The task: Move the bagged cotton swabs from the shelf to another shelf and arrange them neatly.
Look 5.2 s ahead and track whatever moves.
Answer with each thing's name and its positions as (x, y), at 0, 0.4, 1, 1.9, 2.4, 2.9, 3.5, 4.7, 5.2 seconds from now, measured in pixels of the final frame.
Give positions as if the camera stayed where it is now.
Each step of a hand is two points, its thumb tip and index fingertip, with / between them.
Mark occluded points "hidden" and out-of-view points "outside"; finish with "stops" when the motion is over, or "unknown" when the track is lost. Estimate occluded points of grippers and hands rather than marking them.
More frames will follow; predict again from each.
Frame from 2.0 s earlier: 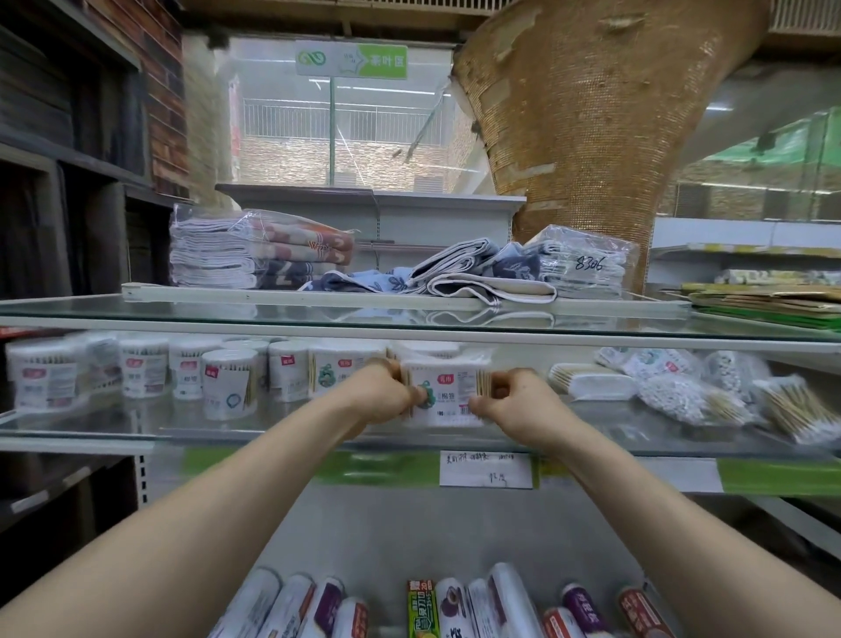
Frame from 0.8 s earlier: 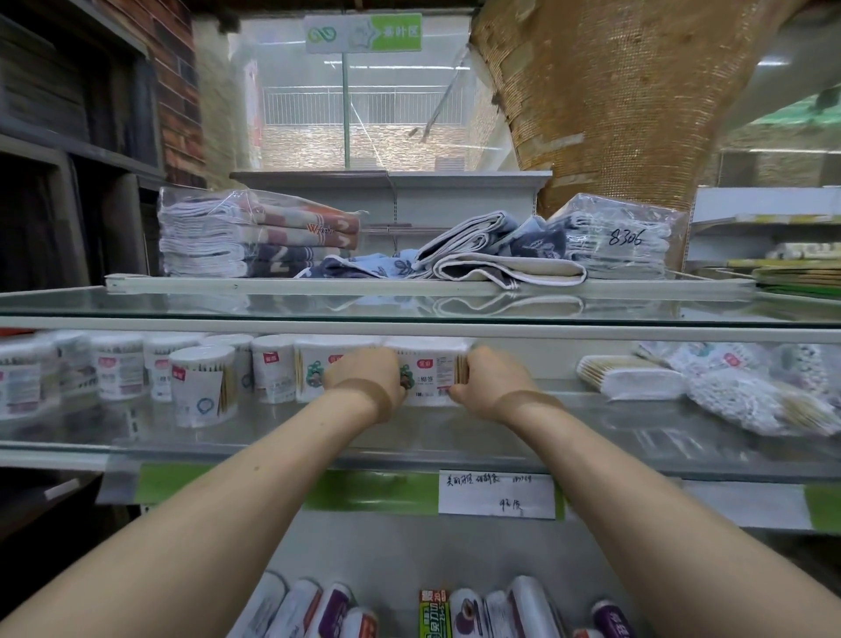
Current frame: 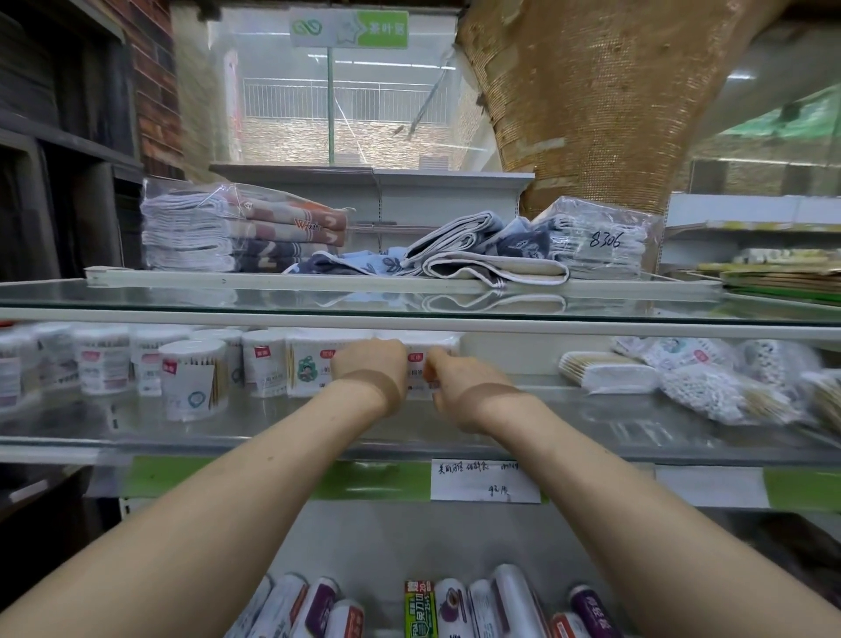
loose soft bag of cotton swabs: (723, 396) (723, 396) (723, 396) (723, 396) (715, 391) (673, 384) (573, 407) (439, 410) (421, 411)
left hand: (397, 368)/(392, 366) (431, 371)/(424, 370) (583, 382)/(564, 381) (644, 380)/(625, 370) (625, 384)/(603, 378) (592, 399)/(567, 369) (539, 419)/(527, 421) (442, 422)/(438, 404) (411, 330)/(416, 378)
right hand: (438, 386)/(428, 372) (464, 378)/(460, 376) (608, 390)/(609, 397) (715, 390)/(722, 366) (689, 397)/(709, 354) (680, 363)/(669, 378) (575, 355)/(540, 394) (448, 396)/(440, 394) (428, 341)/(416, 382)

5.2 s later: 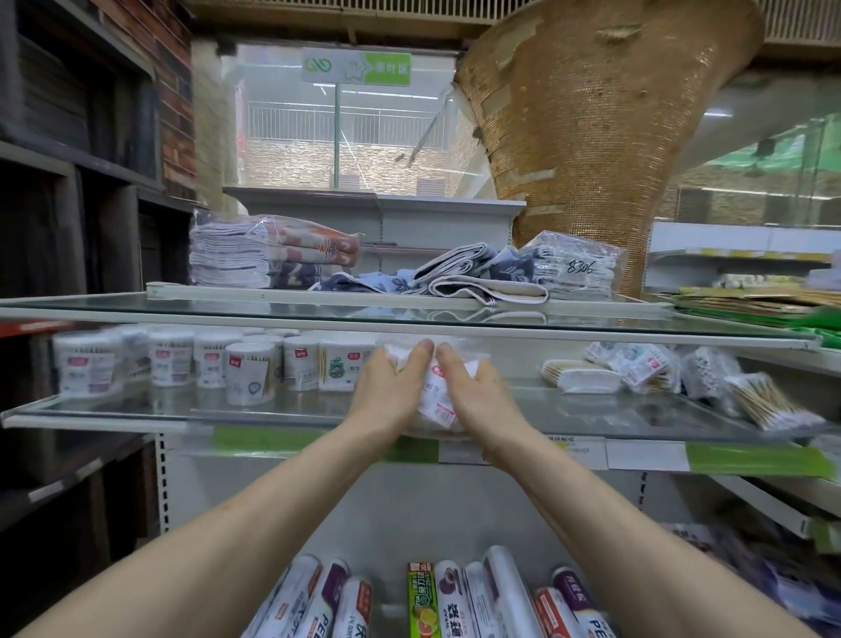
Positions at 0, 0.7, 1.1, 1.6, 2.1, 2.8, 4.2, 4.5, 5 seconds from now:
loose soft bag of cotton swabs: (434, 392) (417, 382) (407, 379) (398, 374) (389, 385) (402, 437) (360, 364) (357, 373) (356, 372)
left hand: (427, 334)/(429, 370) (398, 403)/(401, 387) (379, 391)/(378, 394) (380, 362)/(402, 379) (389, 335)/(404, 380) (413, 456)/(411, 440) (352, 382)/(344, 369) (345, 393)/(328, 371) (333, 384)/(318, 364)
right hand: (439, 342)/(428, 374) (437, 385)/(439, 396) (438, 398)/(434, 400) (430, 397)/(420, 401) (416, 377)/(412, 394) (350, 361)/(357, 378) (365, 384)/(385, 392) (368, 401)/(375, 405) (366, 394)/(377, 395)

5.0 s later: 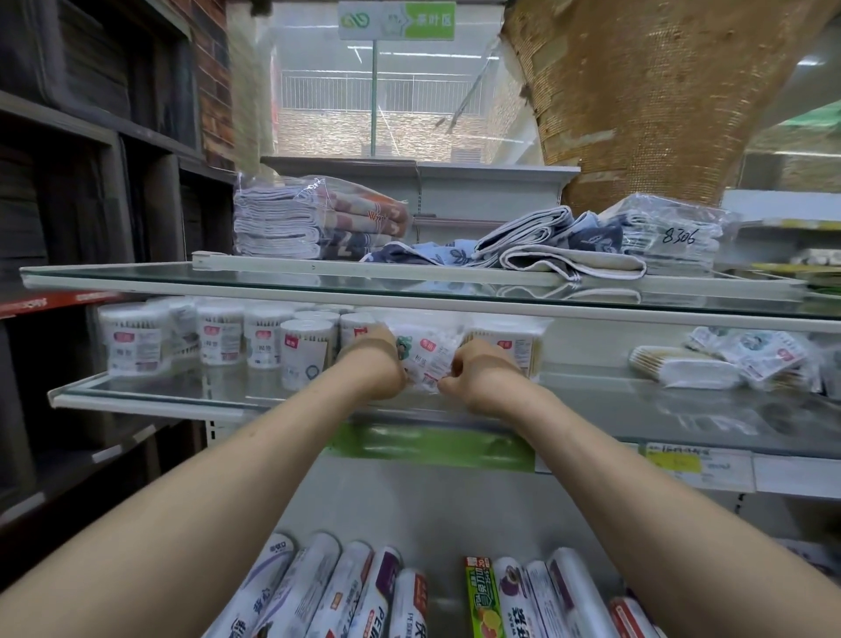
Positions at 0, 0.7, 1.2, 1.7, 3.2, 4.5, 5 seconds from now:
rectangular pack of cotton swabs: (686, 367) (686, 367) (686, 367) (686, 367) (686, 375) (616, 397) (567, 389)
left hand: (398, 368)/(378, 345) (447, 361)/(452, 361) (625, 367)/(622, 361) (680, 369)/(662, 354) (638, 377)/(625, 361) (572, 379)/(587, 386) (554, 405)/(550, 399)
right hand: (437, 381)/(448, 383) (496, 370)/(490, 377) (670, 381)/(653, 389) (763, 378)/(751, 394) (654, 372)/(667, 355) (658, 451)/(639, 332) (600, 365)/(602, 355)

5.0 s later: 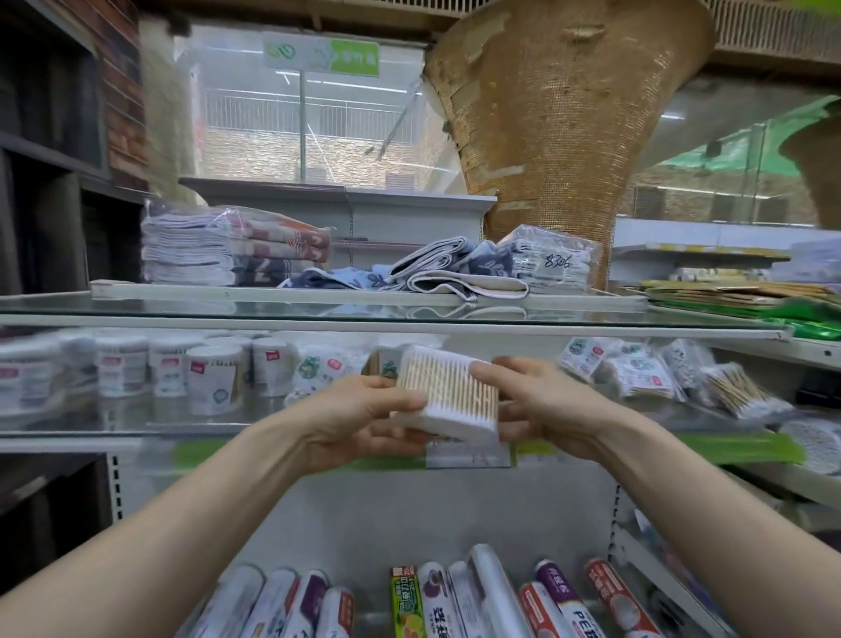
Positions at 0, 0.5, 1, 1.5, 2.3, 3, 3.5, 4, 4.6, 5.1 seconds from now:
rectangular pack of cotton swabs: (447, 393) (456, 388) (438, 405) (427, 394) (416, 382) (410, 378) (410, 379) (409, 368) stops
left hand: (428, 407)/(431, 403) (452, 408)/(439, 339) (449, 393)/(454, 396) (408, 375)/(414, 390) (396, 391)/(378, 383) (373, 390)/(368, 378) (376, 387)/(367, 379) (469, 378)/(460, 378) (593, 382)/(591, 379) (704, 393)/(697, 393)
right hand: (468, 372)/(479, 363) (465, 370)/(480, 347) (474, 322)/(470, 363) (450, 370)/(441, 385) (434, 390)/(433, 380) (431, 397)/(426, 378) (437, 400)/(437, 385) (510, 391)/(500, 396) (632, 394)/(622, 406) (735, 402)/(737, 419)

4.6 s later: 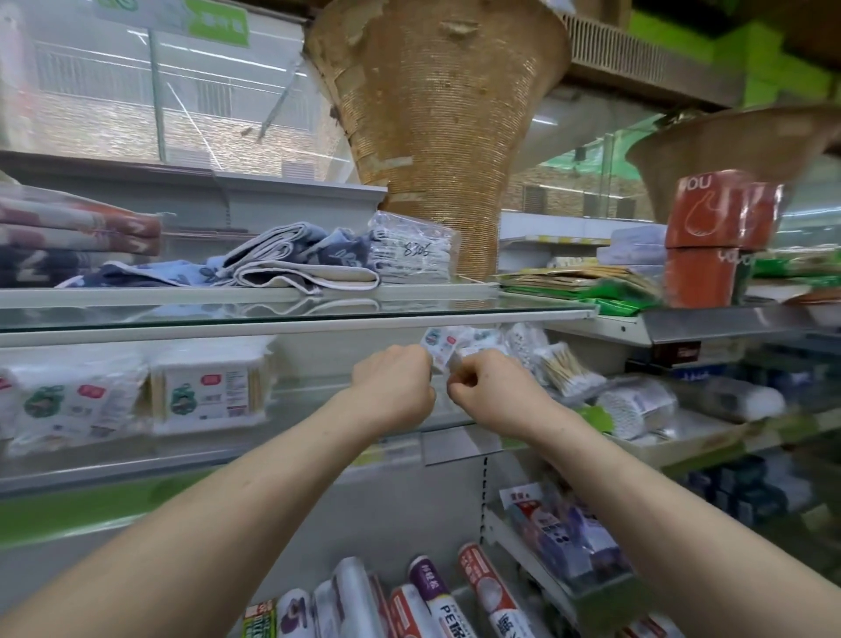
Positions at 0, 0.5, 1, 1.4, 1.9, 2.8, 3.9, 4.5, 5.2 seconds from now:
round tub of cotton swabs: (636, 408) (636, 408) (636, 408) (628, 409) (632, 408) (603, 415) (9, 457) outside outside
left hand: (423, 376)/(424, 372) (529, 376)/(525, 376) (573, 379)/(568, 378) (562, 376)/(561, 376) (558, 379)/(558, 382) (601, 453)/(593, 411) (54, 482)/(60, 450) outside outside
right hand: (459, 385)/(451, 399) (553, 382)/(552, 399) (620, 393)/(617, 379) (626, 431)/(634, 386) (643, 429)/(627, 384) (611, 358)/(590, 405) outside/(15, 435) outside outside

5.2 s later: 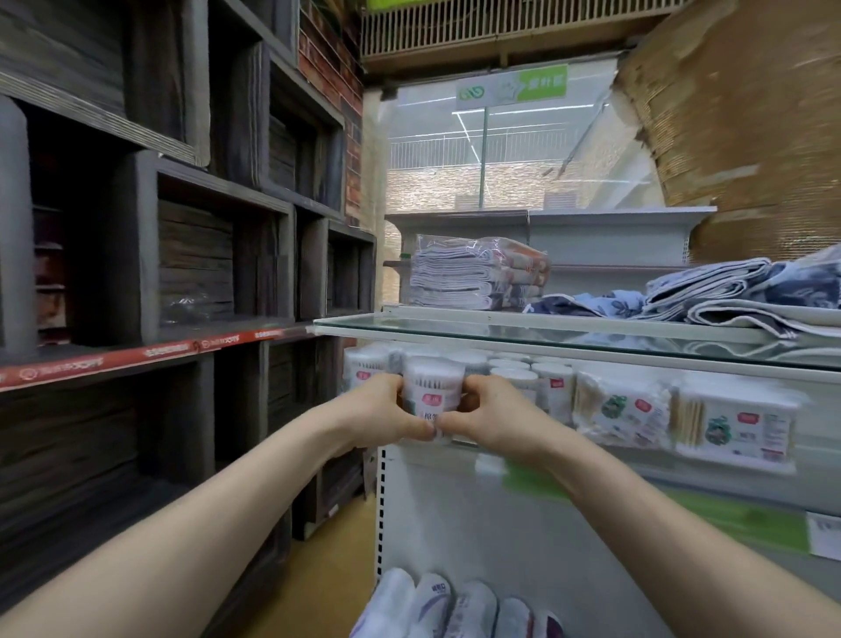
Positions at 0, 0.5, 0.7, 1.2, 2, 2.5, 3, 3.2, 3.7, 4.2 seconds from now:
round tub of cotton swabs: (432, 392) (414, 386) (410, 384) (407, 380) (407, 378) (408, 386) (408, 386) hidden hidden hidden
left hand: (439, 435)/(440, 413) (411, 422)/(401, 416) (413, 413)/(393, 413) (404, 401)/(389, 393) (387, 395)/(387, 386) (477, 413)/(479, 414) outside/(828, 512) outside outside outside
right hand: (433, 424)/(431, 404) (415, 409)/(428, 406) (410, 407)/(421, 402) (406, 398)/(418, 390) (407, 395)/(420, 386) (521, 417)/(527, 441) outside outside unknown

